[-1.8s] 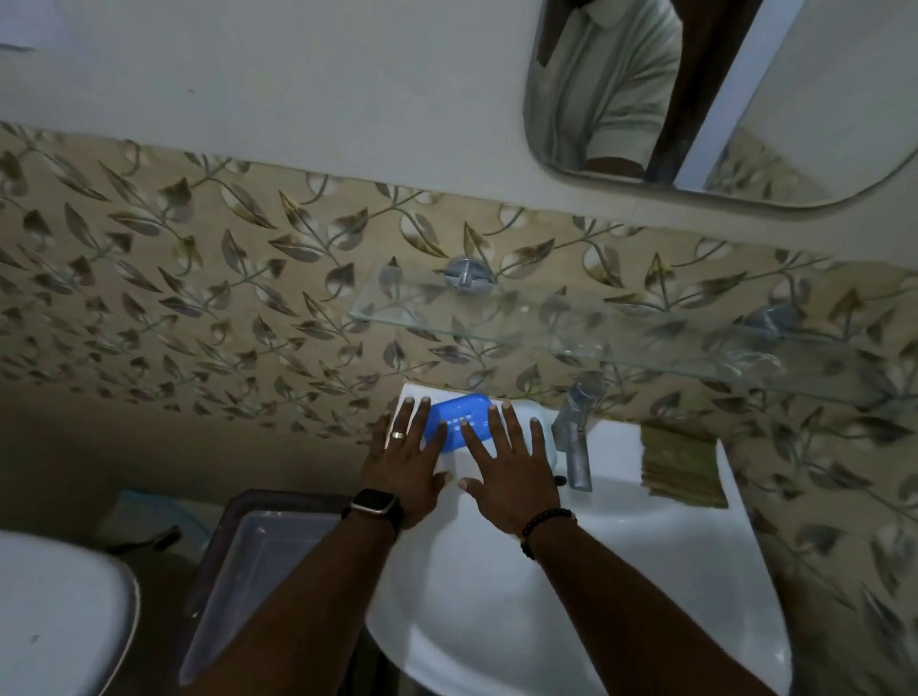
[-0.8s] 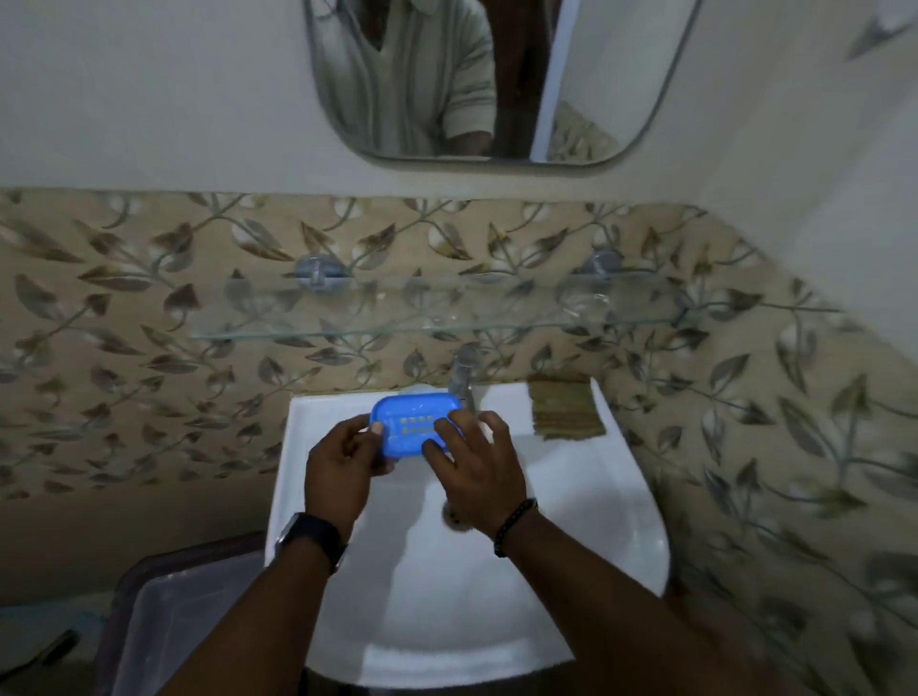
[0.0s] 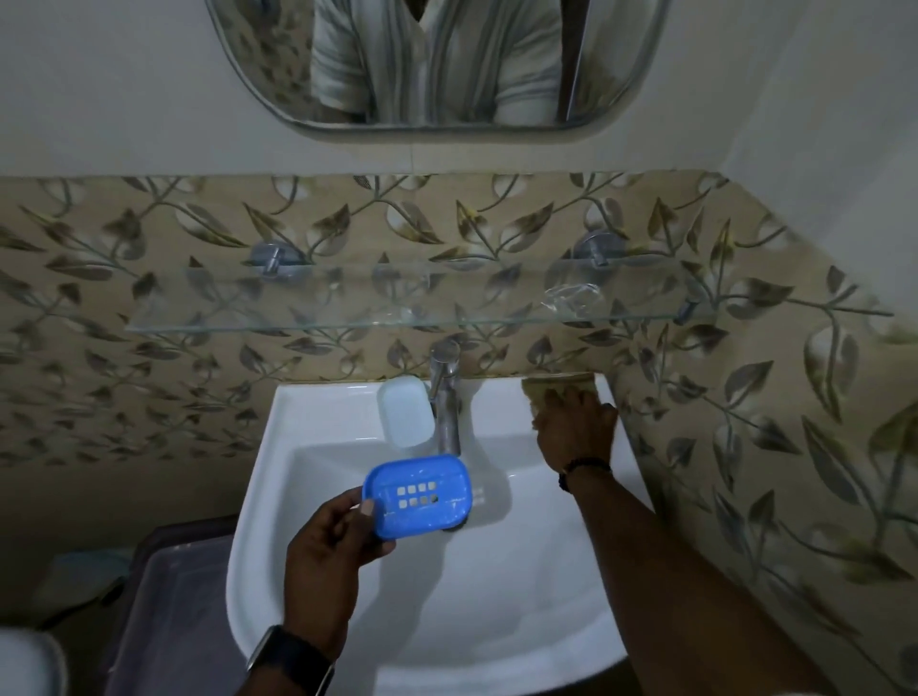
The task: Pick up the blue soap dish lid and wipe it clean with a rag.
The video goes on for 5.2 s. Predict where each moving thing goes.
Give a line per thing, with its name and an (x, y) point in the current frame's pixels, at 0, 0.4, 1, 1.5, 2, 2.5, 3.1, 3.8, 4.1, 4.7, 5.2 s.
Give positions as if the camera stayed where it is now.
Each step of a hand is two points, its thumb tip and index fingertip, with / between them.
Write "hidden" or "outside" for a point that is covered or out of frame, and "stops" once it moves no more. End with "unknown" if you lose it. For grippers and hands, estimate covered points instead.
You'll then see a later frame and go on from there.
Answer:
blue soap dish lid: (416, 497) (423, 498) (409, 531) (383, 506) (373, 508) (382, 516) (374, 512) (404, 500) (410, 476) (433, 468) (430, 487)
olive green rag: (558, 395) (543, 390) (458, 470) (444, 464) (451, 455) (462, 491) (464, 511) (455, 443) (410, 474) (425, 489) (425, 485)
left hand: (367, 507)/(372, 494) (391, 502)/(392, 495) (399, 498)/(411, 485) (368, 474)/(377, 457) (350, 477)/(356, 465) (352, 489)/(358, 476) (354, 489)/(356, 480) (381, 470)/(384, 460) (382, 460)/(388, 448) (397, 453)/(402, 443) (399, 456)/(399, 442)
right hand: (554, 435)/(556, 420) (563, 407)/(556, 407) (463, 521)/(448, 479) (483, 483)/(450, 469) (486, 474)/(471, 453) (499, 502)/(473, 481) (500, 460)/(477, 456) (480, 484)/(456, 449) (439, 501)/(396, 485) (432, 482)/(411, 492) (437, 517)/(426, 484)

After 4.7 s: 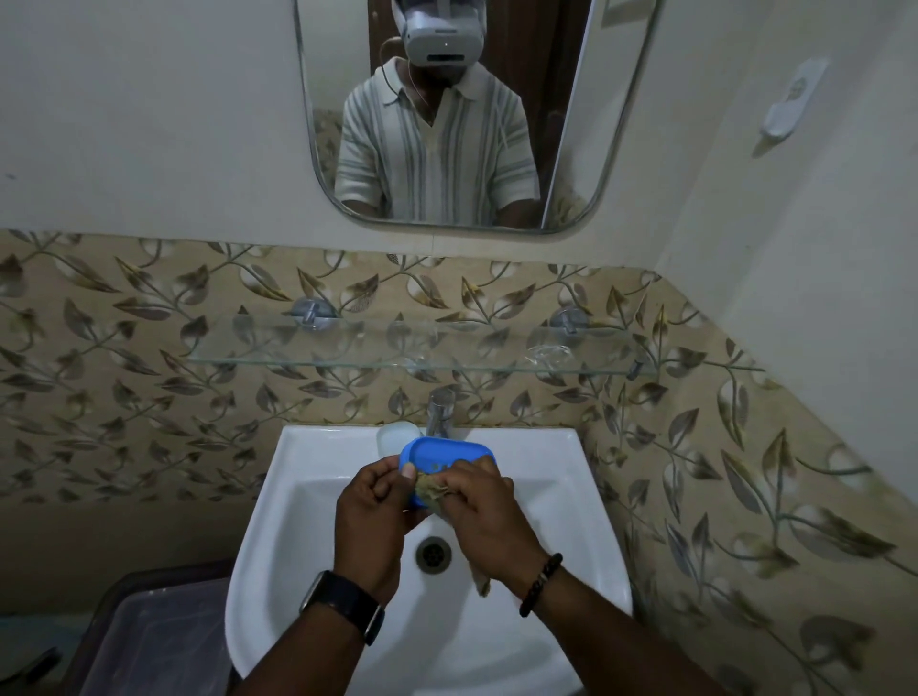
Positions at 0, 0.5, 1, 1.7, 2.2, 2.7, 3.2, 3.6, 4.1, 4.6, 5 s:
blue soap dish lid: (446, 468) (445, 481) (467, 493) (457, 418) (453, 495) (455, 469) (453, 449) (438, 429) (412, 445) (354, 451) (380, 447)
olive green rag: (435, 492) (433, 491) (484, 441) (477, 453) (480, 454) (473, 445) (462, 472) (504, 490) (462, 505) (398, 501) (418, 503)
left hand: (408, 469)/(411, 464) (411, 470)/(409, 461) (448, 482)/(437, 499) (429, 455)/(429, 456) (409, 443)/(435, 454) (425, 461)/(439, 465) (399, 450)/(423, 449) (410, 437)/(411, 434) (381, 478)/(397, 464) (329, 488)/(328, 490) (318, 474)/(322, 489)
right hand: (440, 488)/(419, 500) (440, 522)/(433, 493) (469, 450)/(466, 441) (499, 420)/(487, 412) (468, 453)/(450, 434) (494, 484)/(470, 434) (474, 483)/(454, 473) (525, 479)/(532, 420) (448, 480)/(442, 455) (386, 487)/(385, 472) (405, 485)/(407, 472)

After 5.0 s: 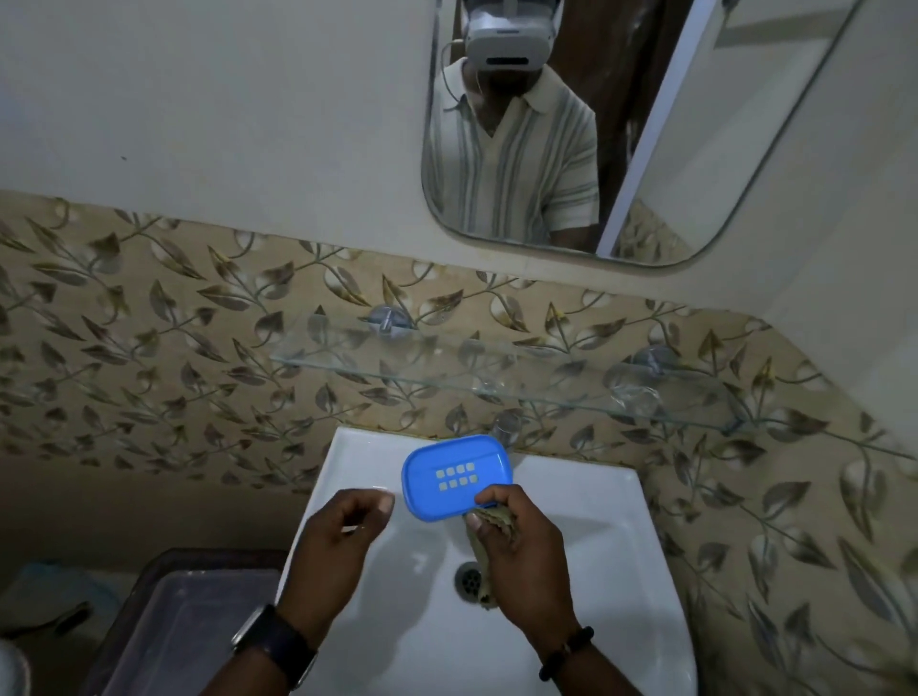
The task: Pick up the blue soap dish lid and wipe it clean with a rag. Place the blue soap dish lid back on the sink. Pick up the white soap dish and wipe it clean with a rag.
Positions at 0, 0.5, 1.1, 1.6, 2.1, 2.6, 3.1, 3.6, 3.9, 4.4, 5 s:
blue soap dish lid: (456, 478) (388, 453) (379, 459) (384, 449) (368, 468) (392, 457) stops
olive green rag: (489, 544) (416, 513) (390, 510) (395, 498) (405, 487) (443, 521) (445, 513) (532, 499) (604, 517) (618, 488) (613, 479)
left hand: (390, 498)/(392, 514) (351, 462)/(350, 446) (354, 472)/(344, 460) (353, 472)/(339, 456) (388, 480)/(388, 475) (396, 468)/(386, 466) (419, 478)/(417, 471) (524, 479)/(517, 481) (598, 490)/(586, 490) (598, 486)/(598, 459) (611, 508)/(620, 484)
right hand: (475, 521)/(480, 508) (407, 496)/(403, 475) (386, 482)/(394, 464) (400, 483)/(405, 452) (410, 462)/(408, 452) (451, 497)/(450, 490) (455, 489)/(453, 482) (550, 499)/(552, 486) (631, 520)/(645, 490) (657, 488)/(649, 468) (610, 518)/(617, 488)

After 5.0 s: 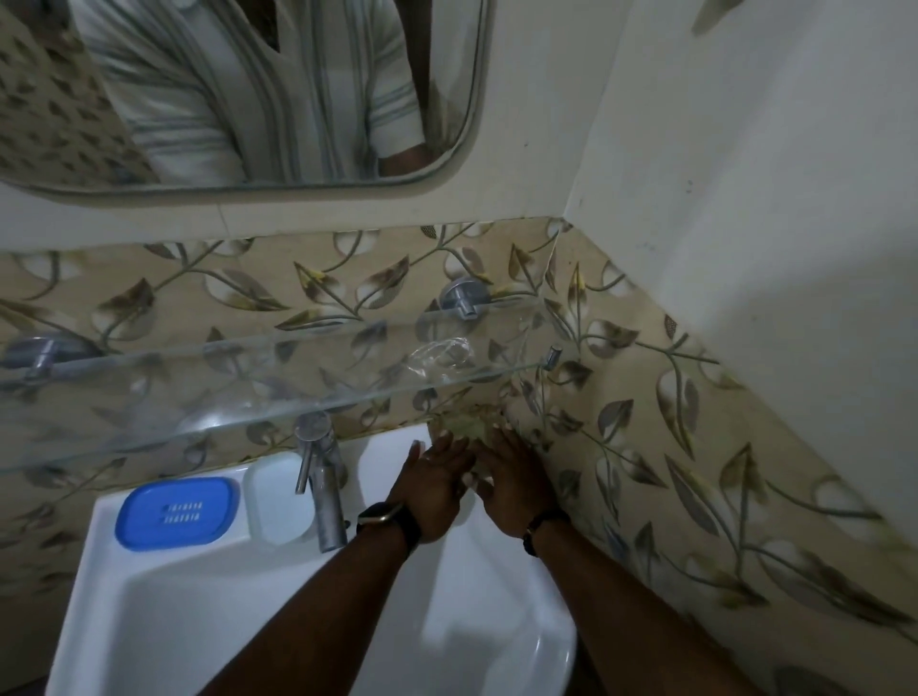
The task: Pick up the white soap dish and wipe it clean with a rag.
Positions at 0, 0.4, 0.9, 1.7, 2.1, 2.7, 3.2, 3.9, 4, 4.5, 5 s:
olive green rag: (468, 431) (468, 441) (468, 441) (468, 441) (468, 441) (468, 441) (468, 441) (468, 441) (468, 441) (453, 440) (448, 443)
white soap dish: (280, 497) (280, 497) (280, 497) (280, 497) (271, 502) (244, 632) (282, 629) (328, 631) (345, 603) (365, 571) (355, 586)
left hand: (466, 469)/(473, 436) (453, 486)/(472, 453) (200, 551)/(195, 485) (237, 572)/(244, 524) (236, 577)/(239, 533) (244, 672)/(232, 616) (263, 656)/(269, 596) (264, 598)/(296, 599) (280, 593)/(305, 585) (302, 603)/(316, 569) (304, 624)/(317, 597)
right hand: (470, 476)/(473, 438) (452, 487)/(470, 437) (198, 538)/(223, 456) (294, 587)/(282, 585) (291, 580)/(280, 572) (266, 644)/(277, 651) (315, 633)/(302, 636) (409, 641)/(398, 654) (424, 609)/(407, 603) (459, 455)/(456, 415) (464, 457)/(453, 463)

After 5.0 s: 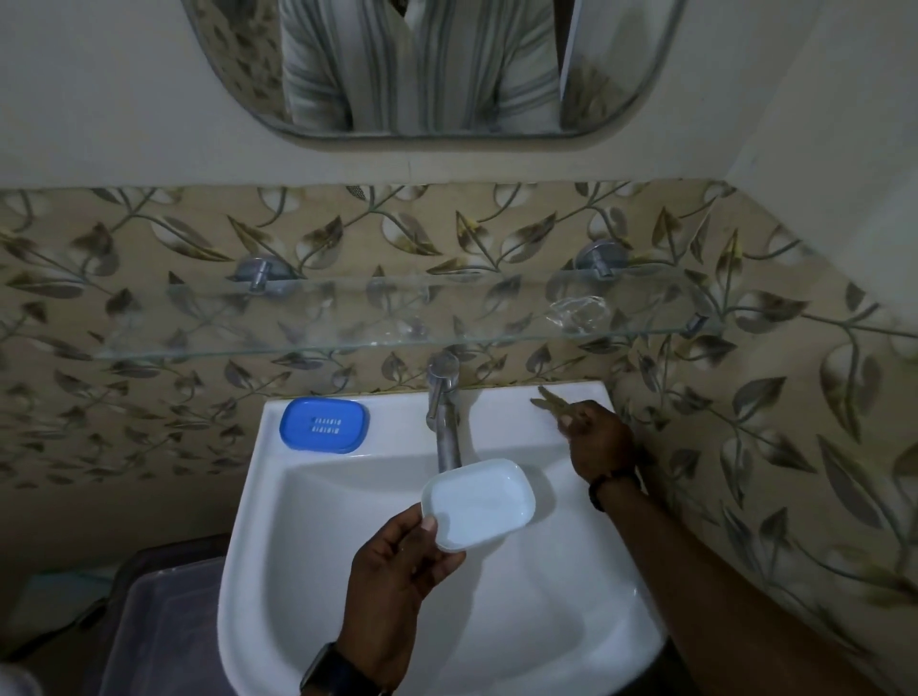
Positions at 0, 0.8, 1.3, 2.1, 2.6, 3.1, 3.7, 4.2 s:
olive green rag: (556, 406) (438, 546) (448, 549) (464, 581) (450, 632) (553, 572) (558, 497) (589, 519)
white soap dish: (478, 504) (422, 562) (405, 563) (481, 580) (499, 589) (512, 666) (532, 583) (552, 561)
left hand: (432, 525)/(442, 507) (383, 562)/(401, 538) (357, 568)/(375, 542) (423, 572)/(439, 550) (427, 597)/(451, 576) (457, 642)/(441, 642) (495, 619)/(488, 581) (565, 676)/(556, 590)
right hand: (573, 420)/(562, 424) (410, 609)/(440, 546) (456, 610)/(446, 560) (488, 640)/(471, 585) (465, 660)/(431, 608) (528, 603)/(513, 546) (594, 519)/(554, 478) (586, 512)/(556, 474)

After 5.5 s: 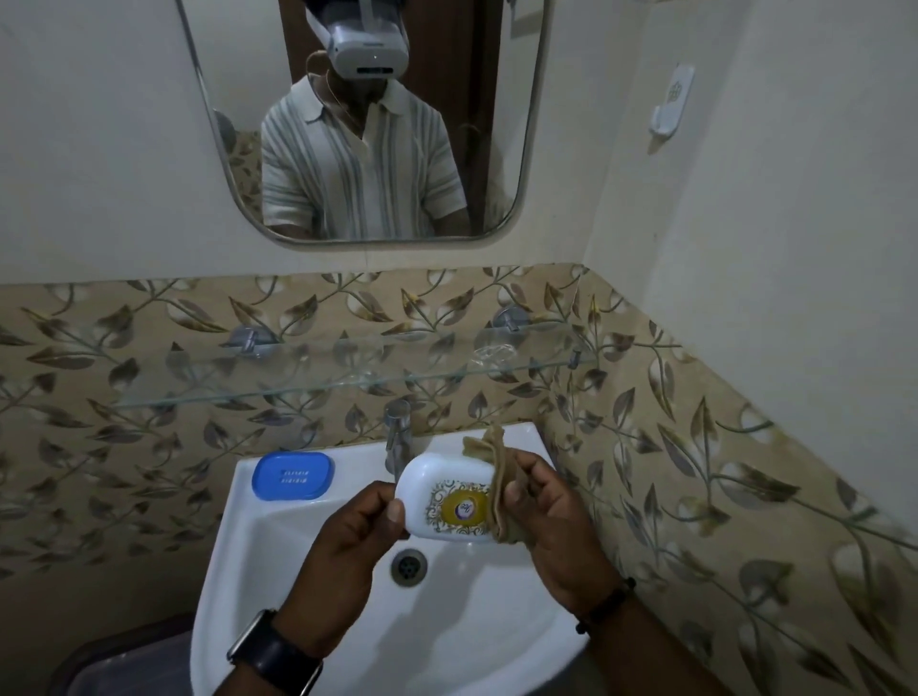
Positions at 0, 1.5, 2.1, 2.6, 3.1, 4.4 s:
olive green rag: (498, 478) (543, 508) (573, 470) (533, 421) (495, 451) (483, 428)
white soap dish: (450, 498) (425, 507) (418, 468) (418, 476) (430, 472) (444, 481)
left hand: (401, 494)/(423, 507) (390, 527)/(390, 494) (389, 495)/(386, 466) (393, 503)/(386, 475) (425, 498)/(401, 478) (416, 508)/(410, 475)
right hand: (499, 481)/(488, 452) (555, 504)/(556, 488) (583, 464)/(591, 457) (546, 416)/(549, 403) (494, 456)/(504, 440) (509, 425)/(518, 383)

